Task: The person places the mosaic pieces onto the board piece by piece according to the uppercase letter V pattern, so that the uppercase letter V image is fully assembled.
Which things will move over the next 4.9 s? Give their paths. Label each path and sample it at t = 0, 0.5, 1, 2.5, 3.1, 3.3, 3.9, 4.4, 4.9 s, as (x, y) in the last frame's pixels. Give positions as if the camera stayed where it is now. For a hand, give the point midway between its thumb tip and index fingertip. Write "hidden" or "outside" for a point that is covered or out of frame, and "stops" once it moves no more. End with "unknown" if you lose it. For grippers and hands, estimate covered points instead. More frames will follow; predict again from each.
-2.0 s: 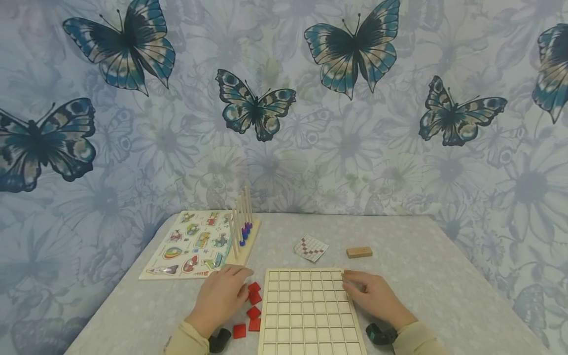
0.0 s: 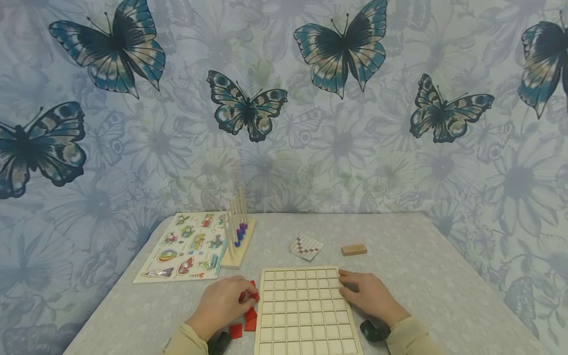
red square mosaic tile: (253, 296) (282, 314) (308, 336) stops
left hand: (249, 299) (275, 318) (301, 339) (299, 338) (298, 334) (297, 333) (296, 332) (294, 324) (249, 281)

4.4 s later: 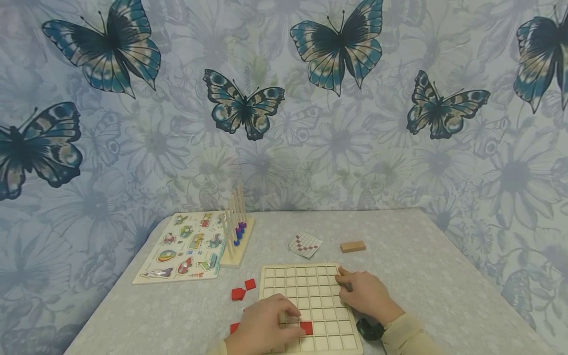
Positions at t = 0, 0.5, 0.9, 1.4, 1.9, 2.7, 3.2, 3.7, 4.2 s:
red square mosaic tile: (250, 284) (250, 284) (251, 283) (251, 284) (252, 284) (256, 281) (272, 293) (283, 305) (291, 317)
left hand: (294, 322) (248, 279) (245, 281) (246, 286) (247, 285) (251, 283) (266, 295) (278, 306) (285, 317)

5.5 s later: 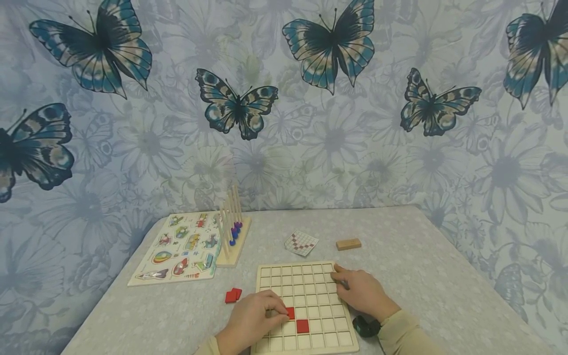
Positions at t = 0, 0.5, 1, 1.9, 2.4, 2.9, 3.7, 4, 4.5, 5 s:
red square mosaic tile: (231, 297) (231, 297) (231, 298) (231, 299) (231, 299) (231, 299) (265, 300) (273, 298) stops
left hand: (282, 317) (282, 312) (238, 275) (224, 296) (224, 296) (225, 296) (257, 295) (265, 294) (268, 295) (269, 296)

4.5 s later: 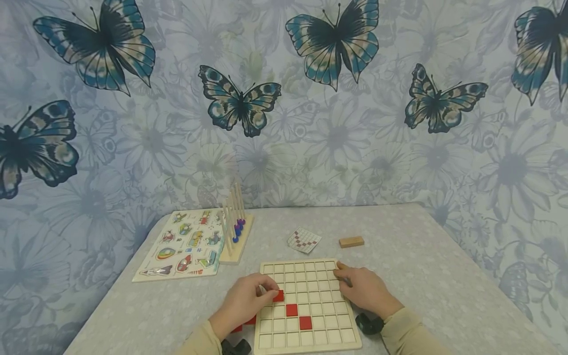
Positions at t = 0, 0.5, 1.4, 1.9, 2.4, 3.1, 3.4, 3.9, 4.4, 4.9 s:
red square mosaic tile: hidden hidden hidden hidden (240, 290) (240, 287) (241, 286) (241, 286) (242, 286) (251, 285)
left hand: (271, 292) (272, 293) (273, 296) (254, 281) (228, 289) (231, 291) (232, 290) (234, 290) (235, 289) (244, 287)

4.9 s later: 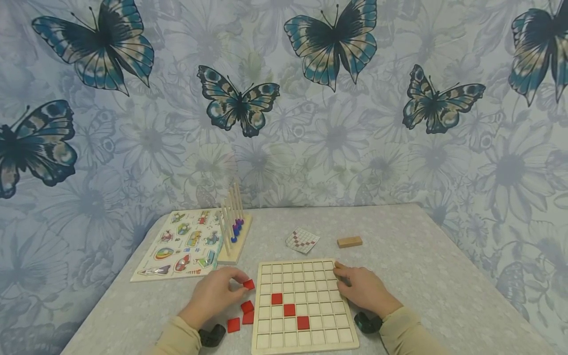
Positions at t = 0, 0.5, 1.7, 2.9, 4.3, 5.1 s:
red square mosaic tile: (248, 285) (263, 291) stops
left hand: (242, 287) (255, 294) (257, 292) (243, 299) (244, 302) (246, 298)

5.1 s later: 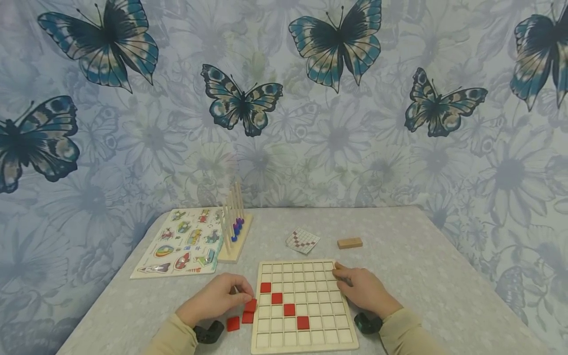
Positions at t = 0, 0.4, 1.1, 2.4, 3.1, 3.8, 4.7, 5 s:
red square mosaic tile: (250, 306) (270, 305) (312, 300) (315, 309) stops
left hand: (246, 296) (263, 296) (305, 294) (310, 308) (265, 276) (229, 314) (227, 318) (226, 318)

